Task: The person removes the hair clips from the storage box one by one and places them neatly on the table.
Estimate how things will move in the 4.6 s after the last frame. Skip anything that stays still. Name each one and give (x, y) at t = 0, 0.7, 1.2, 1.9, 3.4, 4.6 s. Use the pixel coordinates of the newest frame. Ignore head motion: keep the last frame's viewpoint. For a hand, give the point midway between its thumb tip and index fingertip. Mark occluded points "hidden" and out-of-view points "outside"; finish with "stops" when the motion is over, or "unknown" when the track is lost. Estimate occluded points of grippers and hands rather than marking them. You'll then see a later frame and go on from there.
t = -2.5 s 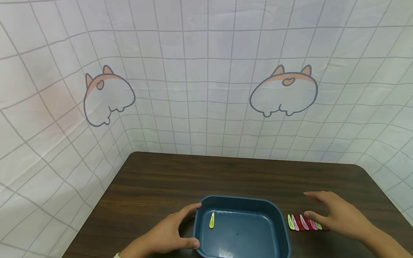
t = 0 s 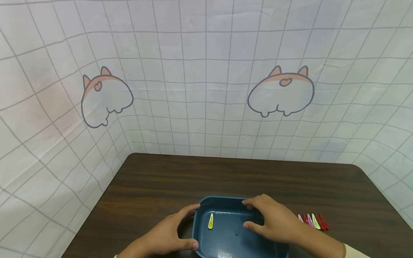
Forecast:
right hand: (241, 210) (232, 213) (226, 216) (218, 217) (211, 219) (212, 229)

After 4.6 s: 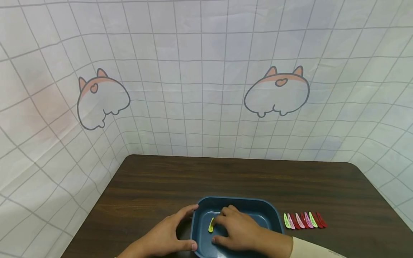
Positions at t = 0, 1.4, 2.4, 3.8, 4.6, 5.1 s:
yellow snap hair clip: (212, 225) (213, 227) (217, 227) (241, 220) (256, 216) (266, 215)
right hand: (210, 229) (210, 224) (214, 224) (238, 217) (252, 213) (261, 211)

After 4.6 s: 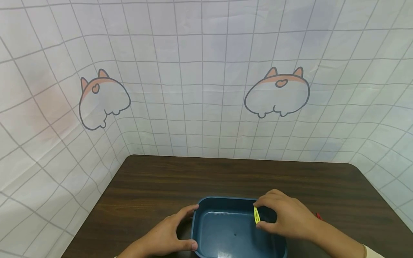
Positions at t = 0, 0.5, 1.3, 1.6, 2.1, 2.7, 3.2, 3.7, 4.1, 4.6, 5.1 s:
yellow snap hair clip: (257, 216) (266, 214) (282, 210) (288, 209) (296, 207) (304, 209) (312, 213) (316, 215) (319, 218) (323, 219) (325, 220)
right hand: (253, 213) (262, 210) (277, 208) (283, 207) (290, 206) (298, 206) (305, 208) (309, 212) (312, 214) (315, 216) (318, 218)

